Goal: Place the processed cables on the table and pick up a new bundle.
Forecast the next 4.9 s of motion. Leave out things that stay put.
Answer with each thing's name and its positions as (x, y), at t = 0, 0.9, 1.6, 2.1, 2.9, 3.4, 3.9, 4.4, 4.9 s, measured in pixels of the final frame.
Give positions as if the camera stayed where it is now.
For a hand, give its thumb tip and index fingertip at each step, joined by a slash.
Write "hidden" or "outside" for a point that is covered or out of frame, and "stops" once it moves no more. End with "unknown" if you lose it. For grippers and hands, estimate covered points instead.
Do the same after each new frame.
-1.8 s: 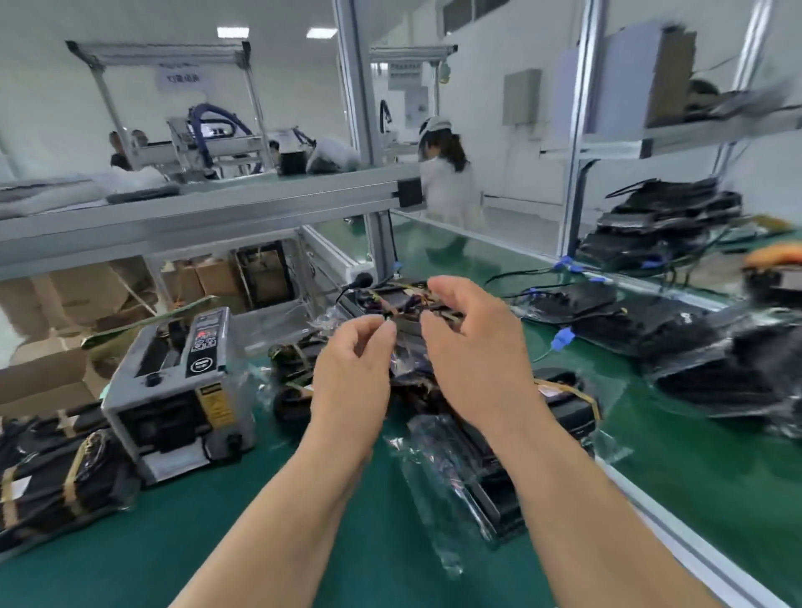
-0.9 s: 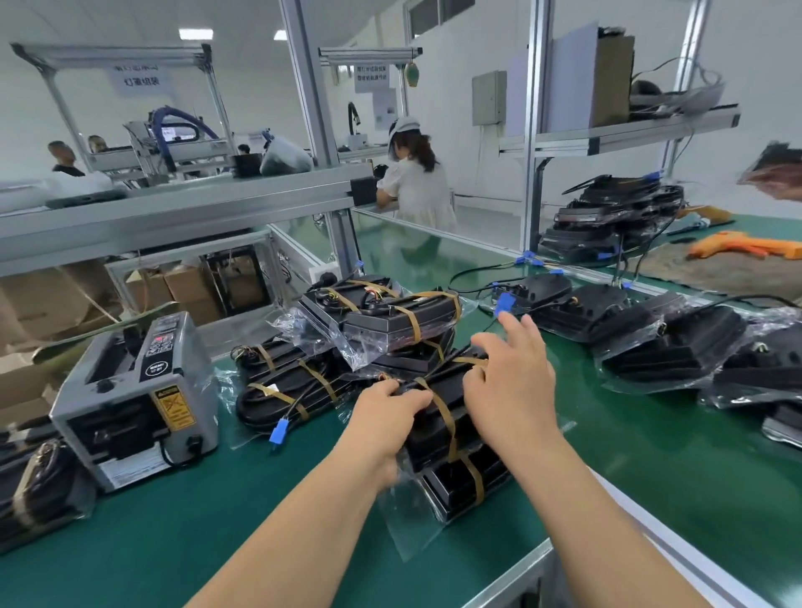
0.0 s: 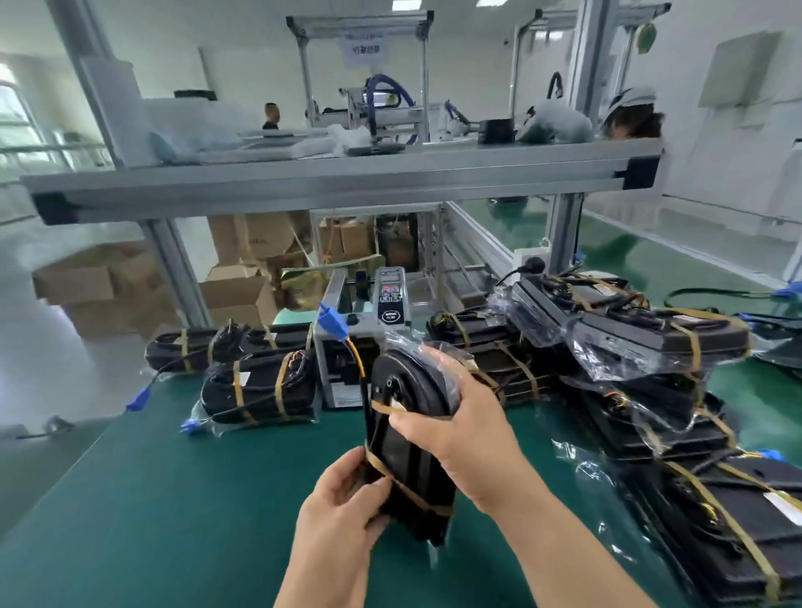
black oval lamp bundle with cable, rubber bands and plastic wrap: (411, 445) (433, 445) (439, 438) (440, 434) (453, 407) (443, 401) (442, 404) (441, 399) (446, 410)
left hand: (382, 488)/(372, 451) (404, 366)/(416, 370) (446, 378)/(437, 383) (440, 392)/(432, 382) (345, 279)/(358, 293) (349, 360)/(355, 370) (354, 355)/(350, 356) (414, 360)/(418, 368) (428, 368)/(423, 391)
right hand: (391, 425)/(392, 365) (421, 456)/(403, 381) (425, 455)/(401, 387) (428, 454)/(404, 386) (440, 432)/(435, 362) (469, 363)/(436, 354) (479, 367)/(433, 359) (474, 367)/(424, 368) (473, 367)/(422, 360)

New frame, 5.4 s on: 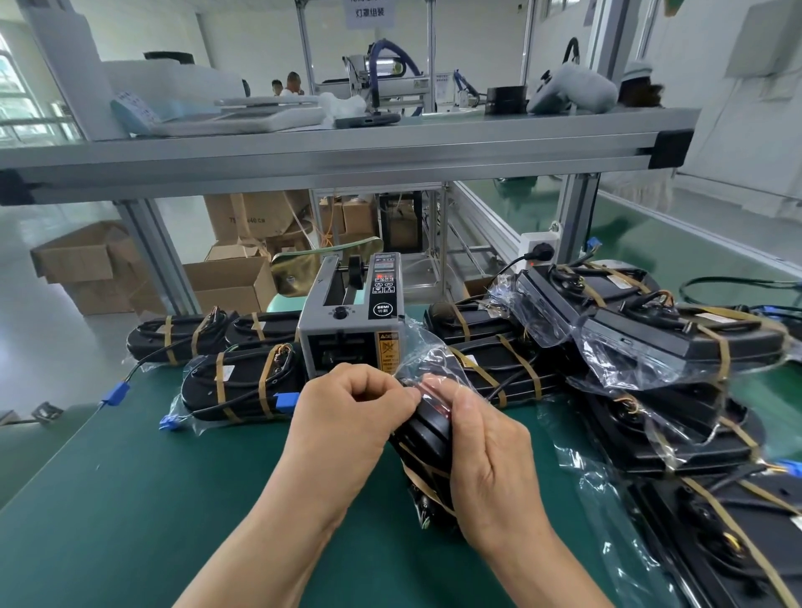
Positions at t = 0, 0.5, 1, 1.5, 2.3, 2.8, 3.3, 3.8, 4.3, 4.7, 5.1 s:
black oval lamp bundle with cable, rubber bands and plastic wrap: (429, 451) (427, 451) (430, 435) (443, 446) (415, 451) (405, 448) (463, 442) (460, 449) (465, 460) stops
left hand: (418, 388)/(408, 403) (411, 387)/(398, 377) (438, 387)/(407, 362) (472, 485)/(427, 419) (457, 576)/(466, 568) (354, 414)/(358, 424) (346, 351)/(344, 358) (376, 358)/(376, 367) (468, 425)/(459, 444) (461, 426)/(462, 433) (472, 435)/(455, 439)
right hand: (465, 384)/(405, 383) (462, 388)/(403, 387) (479, 382)/(423, 366) (445, 418)/(439, 374) (428, 475)/(439, 447) (429, 485)/(422, 447) (520, 433)/(492, 414) (515, 433)/(487, 410) (504, 436)/(473, 416) stops

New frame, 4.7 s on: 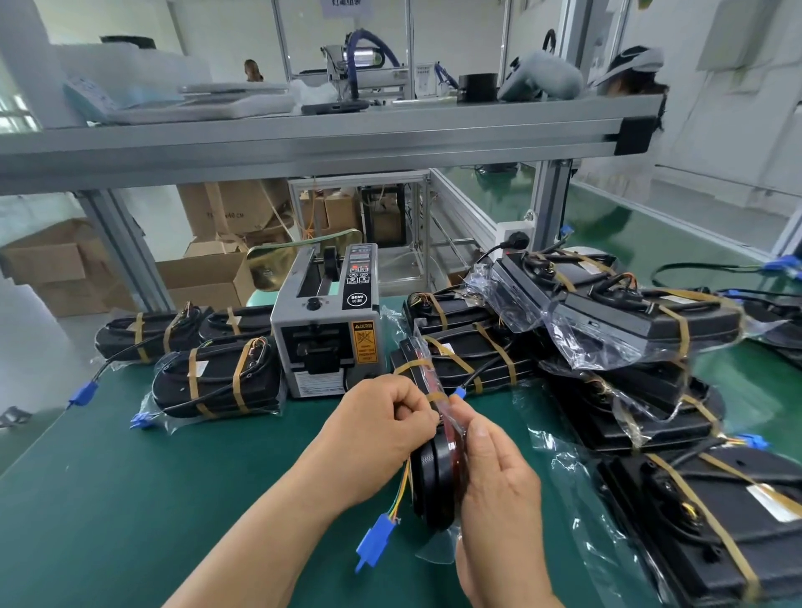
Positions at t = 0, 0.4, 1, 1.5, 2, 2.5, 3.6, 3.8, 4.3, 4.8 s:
black oval lamp bundle with cable, rubber bands and plastic wrap: (436, 445) (437, 444) (439, 442) (428, 442) (430, 444) (418, 454) stops
left hand: (433, 411)/(433, 418) (443, 419)/(427, 424) (447, 395)/(429, 400) (444, 426)/(420, 410) (444, 424)/(409, 422) (307, 360)/(315, 364) (388, 354)/(382, 368) (392, 357)/(384, 367) (391, 356)/(383, 368) (393, 355)/(389, 361)
right hand: (471, 419)/(439, 401) (472, 419)/(440, 402) (475, 417)/(445, 397) (472, 398)/(442, 392) (378, 390)/(392, 375) (380, 381)/(392, 348) (377, 392)/(378, 374) stops

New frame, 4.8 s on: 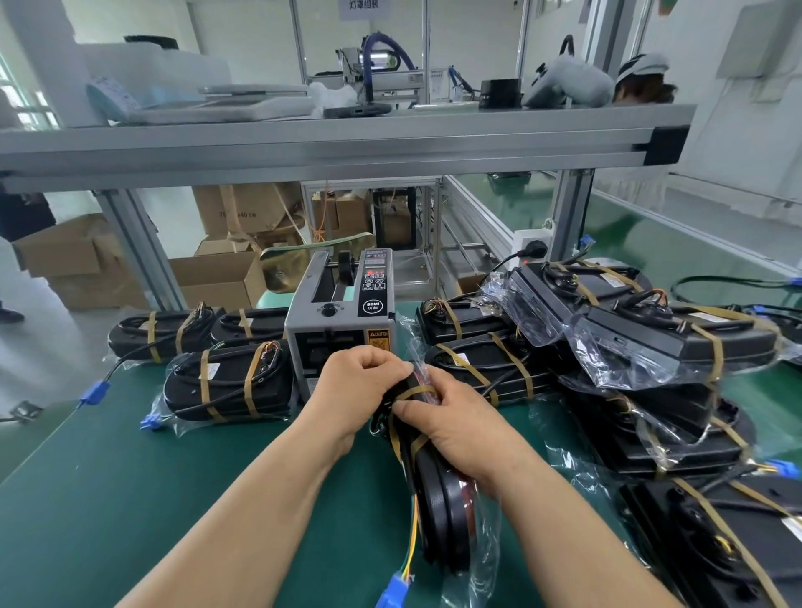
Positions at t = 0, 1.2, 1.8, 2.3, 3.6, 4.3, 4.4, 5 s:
black oval lamp bundle with cable, rubber bands and plastic wrap: (436, 474) (410, 421) (430, 434) (430, 433) (422, 445) stops
left hand: (409, 366)/(405, 371) (421, 397)/(427, 398) (310, 360)/(318, 367) (335, 348)/(329, 353) (426, 390)/(413, 404) (428, 392)/(412, 395) (423, 389)/(402, 378) (430, 399)/(401, 377)
right hand: (392, 404)/(392, 379) (380, 432)/(388, 353) (402, 441)/(437, 392) (426, 423)/(427, 370) (470, 394)/(420, 363) (465, 391)/(412, 368) (461, 388)/(411, 366) (467, 395)/(417, 363)

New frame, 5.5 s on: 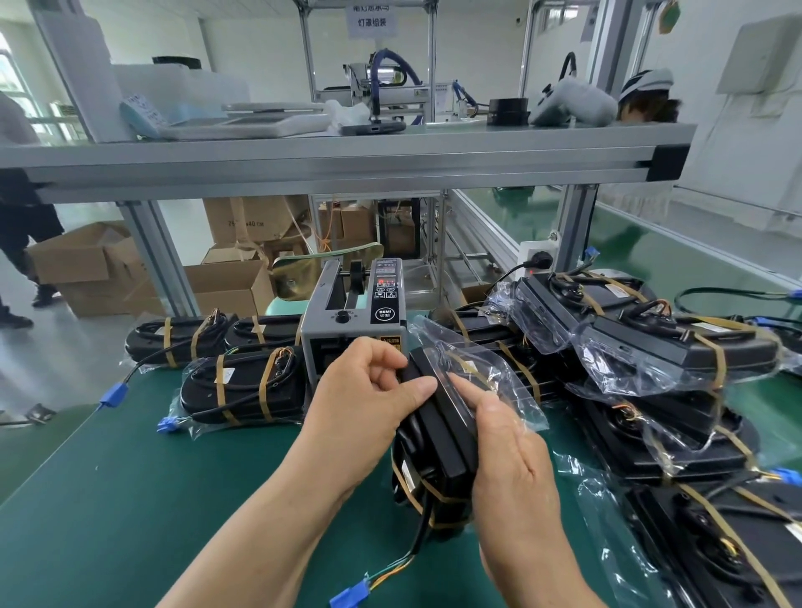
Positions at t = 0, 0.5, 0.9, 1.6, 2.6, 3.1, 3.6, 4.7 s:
black oval lamp bundle with cable, rubber bands and plastic wrap: (439, 445) (429, 442) (408, 463) (408, 469) stops
left hand: (431, 378)/(409, 362) (426, 422)/(418, 374) (441, 524)/(434, 475) (443, 538)/(426, 489) (346, 354)/(341, 359) (445, 477)/(435, 493) (445, 469)/(433, 490) (450, 489)/(420, 461)
right hand: (491, 395)/(441, 367) (441, 455)/(434, 400) (415, 495)/(439, 435) (460, 461)/(430, 443) (476, 473)/(440, 435) (468, 473)/(435, 441) (469, 473)/(434, 440) (464, 477)/(430, 444)

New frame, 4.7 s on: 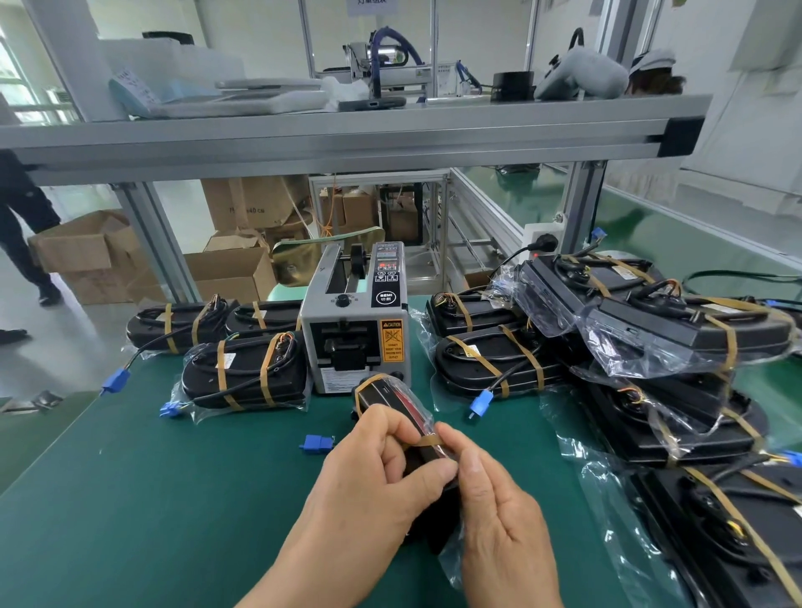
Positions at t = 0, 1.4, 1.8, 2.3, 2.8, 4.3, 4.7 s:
left hand: (452, 472)/(421, 444) (341, 341)/(343, 350) (343, 340)/(340, 344) (345, 345)/(346, 354) (346, 338)/(339, 342) (388, 380)/(382, 395) (383, 366)/(368, 384)
right hand: (466, 460)/(432, 427) (389, 406)/(380, 388) (390, 403)/(384, 386) (384, 401)/(385, 382) (387, 399)/(388, 381) (387, 400)/(382, 381) (385, 404)/(377, 390)

